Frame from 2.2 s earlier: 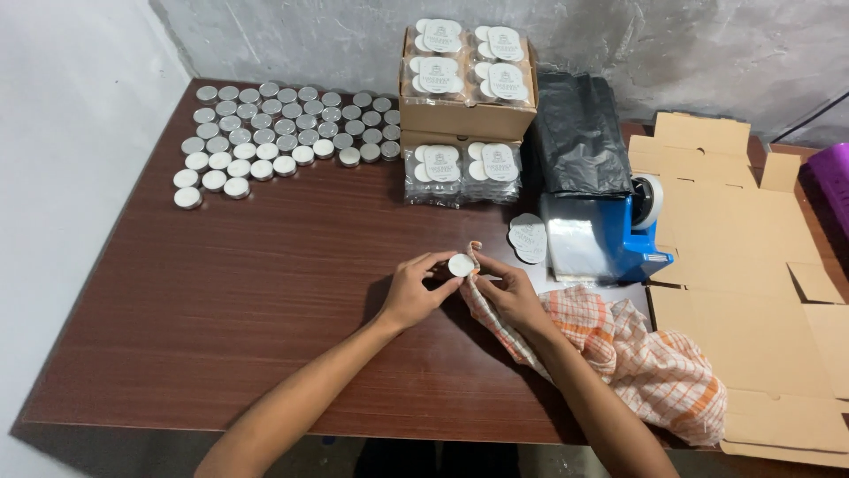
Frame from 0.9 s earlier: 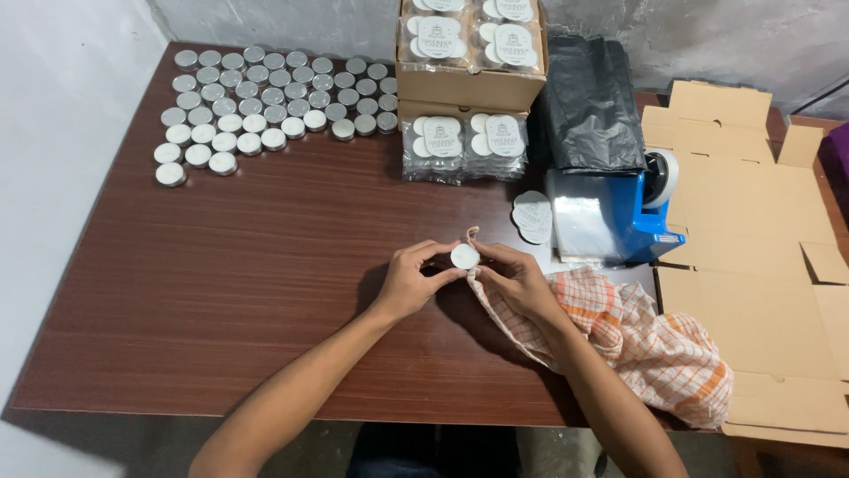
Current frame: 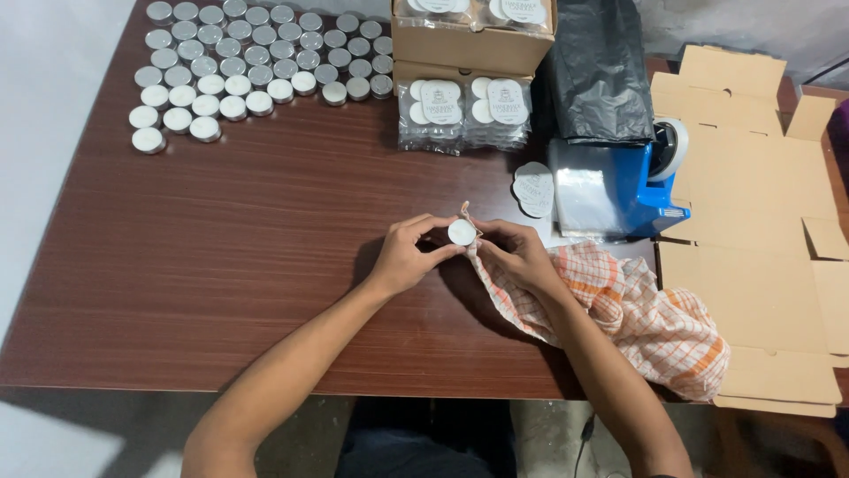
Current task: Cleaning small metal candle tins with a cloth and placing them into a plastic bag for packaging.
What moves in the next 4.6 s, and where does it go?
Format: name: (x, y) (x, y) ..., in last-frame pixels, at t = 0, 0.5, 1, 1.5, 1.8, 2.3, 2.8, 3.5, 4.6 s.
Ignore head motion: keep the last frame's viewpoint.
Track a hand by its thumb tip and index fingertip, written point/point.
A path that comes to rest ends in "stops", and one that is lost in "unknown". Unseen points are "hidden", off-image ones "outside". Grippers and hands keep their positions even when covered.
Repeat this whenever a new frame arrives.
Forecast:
white tealight candle in metal tin: (462, 232) (462, 234) (463, 235) (463, 237) (462, 235) (458, 225) (456, 214) (459, 227) (459, 228)
left hand: (465, 249)/(460, 218) (464, 251)/(459, 219) (464, 251)/(461, 220) (464, 252)/(461, 220) (465, 253)/(460, 220) (459, 244)/(454, 213) (459, 231)/(454, 202) (460, 243)/(457, 213) (459, 245)/(455, 215)

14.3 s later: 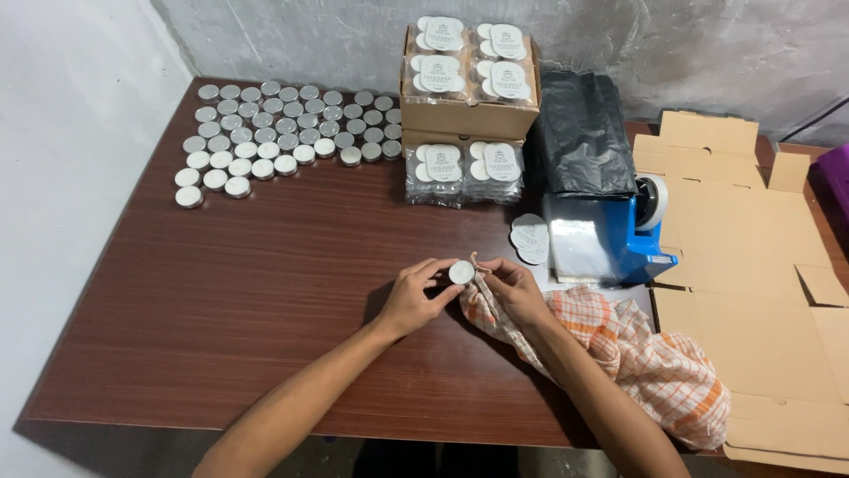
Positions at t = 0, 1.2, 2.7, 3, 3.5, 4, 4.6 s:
white tealight candle in metal tin: (462, 272) (445, 221) stops
white tealight candle in metal tin: (237, 187) (237, 187) (462, 267) (460, 269) stops
left hand: (462, 286)/(460, 259) (355, 199)/(339, 190) (468, 282)/(457, 253) (471, 286)/(460, 257) (462, 289)/(457, 259) stops
right hand: (479, 274)/(476, 263) (500, 260)/(494, 248) (486, 263)/(481, 244) (474, 280)/(467, 254) (471, 283)/(464, 250) (469, 288)/(460, 255) (476, 286)/(474, 275)

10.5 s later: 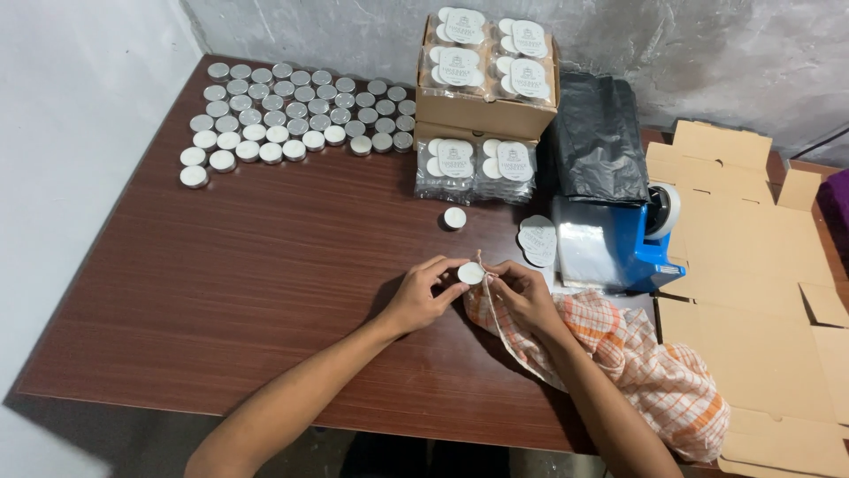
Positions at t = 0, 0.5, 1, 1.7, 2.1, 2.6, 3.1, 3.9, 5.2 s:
left hand: (468, 284)/(472, 260) (469, 287)/(463, 267) (469, 286)/(464, 267) (469, 291)/(456, 271) (472, 289)/(464, 270) (464, 287)/(474, 262) (463, 281)/(466, 248) (470, 283)/(469, 258) (472, 288)/(468, 265)

